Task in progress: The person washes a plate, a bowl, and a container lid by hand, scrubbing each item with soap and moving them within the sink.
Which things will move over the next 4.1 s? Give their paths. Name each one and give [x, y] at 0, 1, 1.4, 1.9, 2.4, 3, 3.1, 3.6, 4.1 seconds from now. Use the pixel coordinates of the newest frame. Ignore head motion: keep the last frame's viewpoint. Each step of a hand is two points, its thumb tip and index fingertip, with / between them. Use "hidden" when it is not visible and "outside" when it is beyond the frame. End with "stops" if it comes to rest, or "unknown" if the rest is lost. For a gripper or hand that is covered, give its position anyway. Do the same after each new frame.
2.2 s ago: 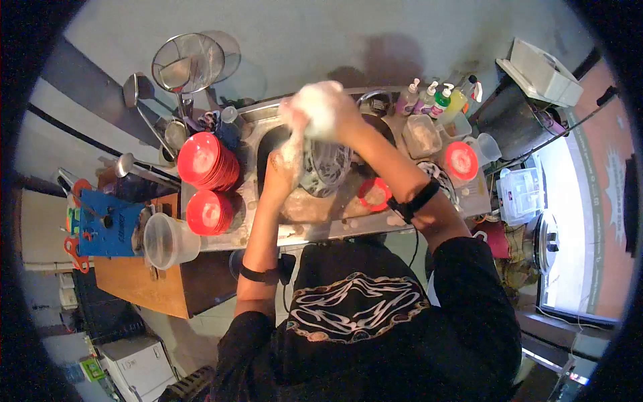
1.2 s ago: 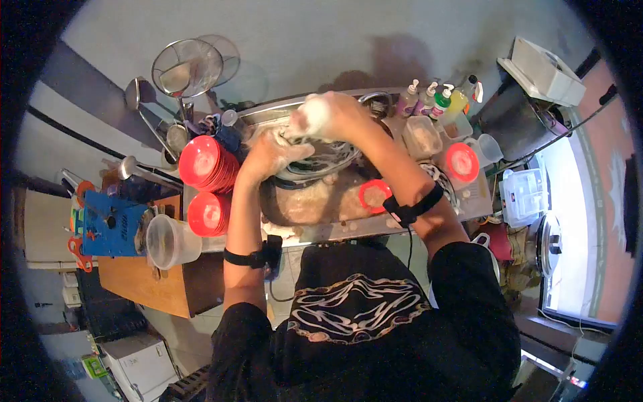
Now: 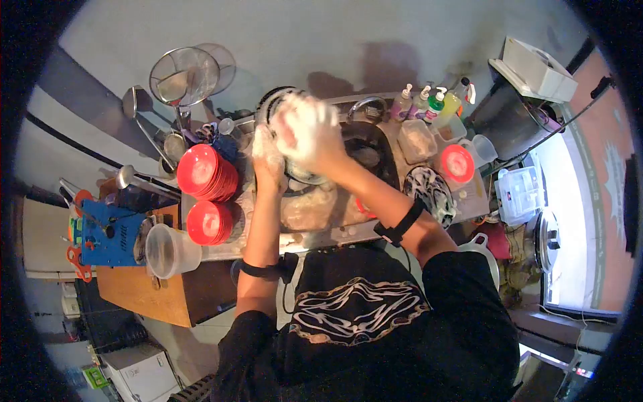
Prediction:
black oval plate: [293, 139] [310, 144] [298, 154] [351, 170] [360, 174] [401, 178] [413, 191] [428, 202] [427, 201]
soapy pink sponge: [287, 127] [338, 102] [312, 159] [327, 149] [369, 130] [431, 209] [439, 217] [466, 229] [452, 225]
left hand: [265, 128]/[273, 124] [279, 140]/[276, 130] [291, 133]/[298, 126] [331, 174]/[332, 171] [336, 162]/[330, 164] [374, 175]/[372, 178] [378, 176]/[376, 175] [416, 176]/[409, 166] [415, 175]/[411, 176]
right hand: [281, 138]/[288, 117] [318, 108]/[313, 107] [302, 166]/[305, 157] [324, 170]/[329, 141] [363, 142]/[370, 135] [408, 217]/[413, 200] [415, 224]/[419, 207] [454, 226]/[453, 228] [440, 221]/[444, 219]

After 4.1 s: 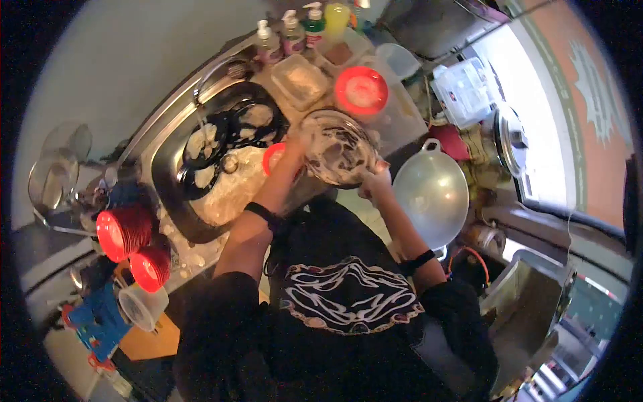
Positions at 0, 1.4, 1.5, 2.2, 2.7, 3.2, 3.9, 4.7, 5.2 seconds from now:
black oval plate: [206, 142] [208, 149] [212, 154] [190, 206] [195, 245] [187, 224] [178, 184] [145, 202] [129, 217]
soapy pink sponge: [378, 168] [327, 144] [320, 144] [312, 92] [309, 70] [304, 74] [163, 199] [123, 206] [123, 226]
left hand: [312, 122]/[312, 120] [214, 157]/[214, 154] [215, 168]/[215, 165] [187, 214]/[187, 209] [193, 253]/[191, 249] [193, 237]/[192, 231] [160, 199]/[175, 185] [134, 220]/[150, 206] [120, 234]/[130, 205]
right hand: [360, 168]/[365, 164] [326, 155]/[326, 132] [318, 155]/[319, 130] [290, 73]/[287, 67] [304, 75]/[305, 74] [283, 69]/[286, 67] [170, 212]/[156, 197] [130, 217]/[114, 204] [133, 232]/[120, 221]

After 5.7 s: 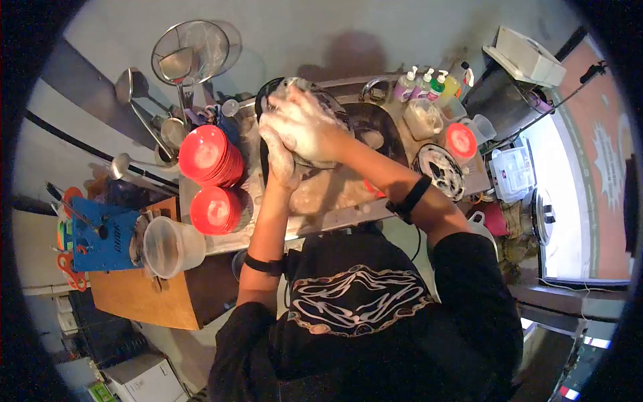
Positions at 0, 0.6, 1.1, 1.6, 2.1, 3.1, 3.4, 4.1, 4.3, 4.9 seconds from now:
black oval plate: [305, 122] [307, 129] [265, 109] [268, 108] [289, 109] [345, 129] [309, 116] [319, 102] [299, 82] [324, 85]
soapy pink sponge: [281, 111] [291, 84] [291, 123] [304, 123] [325, 101] [313, 118] [352, 87] [364, 68] [354, 89] [363, 93]
left hand: [260, 127]/[287, 111] [281, 126]/[281, 126] [240, 119]/[260, 101] [236, 123]/[254, 103] [268, 123]/[287, 109] [328, 130]/[314, 130] [285, 115]/[264, 116] [292, 97]/[295, 102] [287, 96]/[293, 97] [300, 95]/[311, 102]
right hand: [283, 134]/[270, 113] [283, 106]/[272, 97] [293, 134]/[284, 113] [302, 136]/[292, 121] [314, 123]/[309, 101] [313, 125]/[303, 107] [331, 94]/[337, 82] [338, 73]/[338, 69] [327, 92]/[332, 84] [342, 100]/[350, 79]

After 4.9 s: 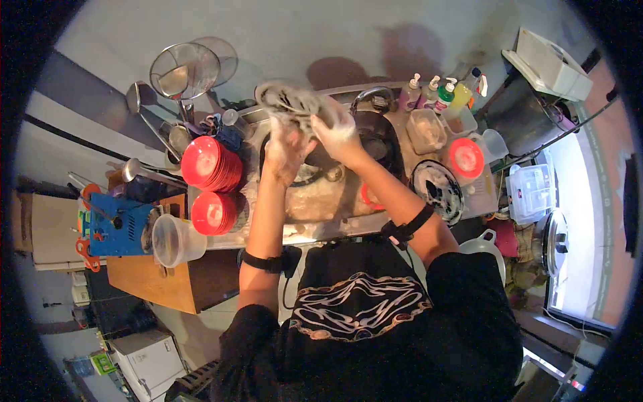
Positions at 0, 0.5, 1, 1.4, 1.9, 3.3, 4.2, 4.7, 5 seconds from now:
black oval plate: [296, 106] [313, 130] [335, 146] [336, 145] [327, 145] [333, 130] [345, 140] [325, 148] [336, 155]
soapy pink sponge: [337, 113] [328, 126] [335, 98] [336, 94] [320, 155] [382, 108] [368, 151] [324, 169] [317, 141]
left hand: [271, 118]/[290, 120] [278, 127]/[291, 145] [300, 139]/[305, 152] [311, 140]/[312, 147] [297, 147]/[311, 144] [302, 147]/[313, 141] [318, 144]/[317, 152] [286, 147]/[295, 157] [313, 170]/[304, 160]
right hand: [313, 122]/[322, 98] [314, 145]/[311, 115] [326, 100]/[329, 95] [328, 95]/[328, 94] [316, 169]/[312, 154] [359, 106]/[359, 99] [363, 168]/[360, 156] [321, 186]/[306, 163] [311, 153]/[306, 129]

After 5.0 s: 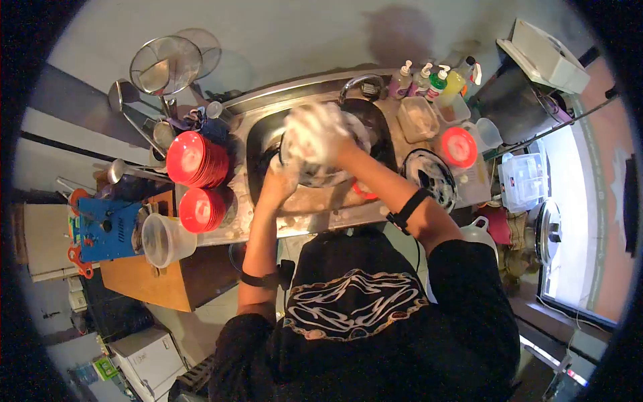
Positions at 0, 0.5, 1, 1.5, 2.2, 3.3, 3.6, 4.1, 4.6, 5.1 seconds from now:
black oval plate: [325, 147] [327, 146] [291, 143] [306, 146] [321, 153] [282, 106] [323, 123] [353, 148] [366, 156] [416, 178]
soapy pink sponge: [304, 133] [277, 128] [285, 165] [303, 165] [270, 139] [333, 138] [381, 120] [369, 143] [408, 157] [454, 191]
left hand: [301, 163]/[292, 153] [281, 148]/[285, 145] [243, 144]/[258, 139] [252, 144]/[273, 143] [276, 166]/[273, 154] [269, 120]/[287, 113] [286, 130]/[286, 126] [325, 140]/[332, 143] [349, 144]/[343, 144] [401, 152]/[394, 142]
right hand: [299, 146]/[293, 121] [270, 135]/[272, 124] [278, 180]/[268, 159] [295, 180]/[286, 159] [260, 158]/[256, 147] [302, 129]/[309, 120] [356, 122]/[371, 117] [354, 152]/[362, 122] [393, 163]/[398, 144] [444, 192]/[448, 185]

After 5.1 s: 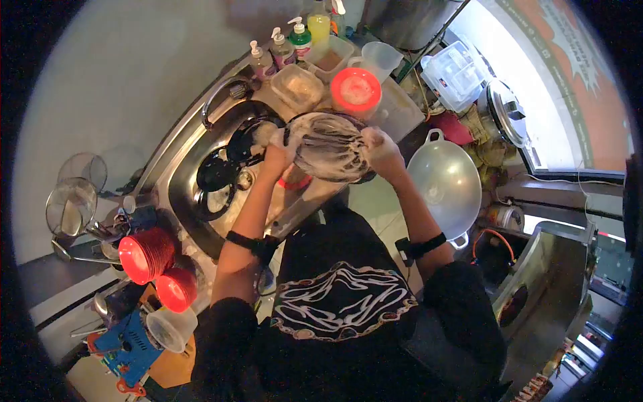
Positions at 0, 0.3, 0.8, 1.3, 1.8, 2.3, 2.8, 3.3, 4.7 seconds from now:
black oval plate: [328, 147] [342, 146] [333, 145] stops
black oval plate: [255, 138] [255, 138] [255, 138] [255, 138] [250, 138] [248, 141] [251, 192] [221, 237] [200, 215]
soapy pink sponge: [372, 140] [378, 143] [337, 150] [327, 151] [327, 152] [325, 151] [322, 123] [300, 86] [190, 229]
left hand: [294, 135]/[283, 129] [313, 140]/[303, 133] [284, 153]/[282, 155] [264, 175]/[262, 179] [258, 150]/[261, 156] [252, 145]/[249, 147] [238, 200]/[239, 198] [215, 249]/[218, 240] [183, 232]/[197, 215]
right hand: [361, 147]/[362, 137] [373, 139]/[376, 132] [332, 156]/[325, 137] [321, 154]/[315, 140] [320, 155]/[314, 140] [318, 153]/[313, 141] [315, 126]/[314, 116] [294, 91]/[295, 88] [189, 232]/[175, 226]

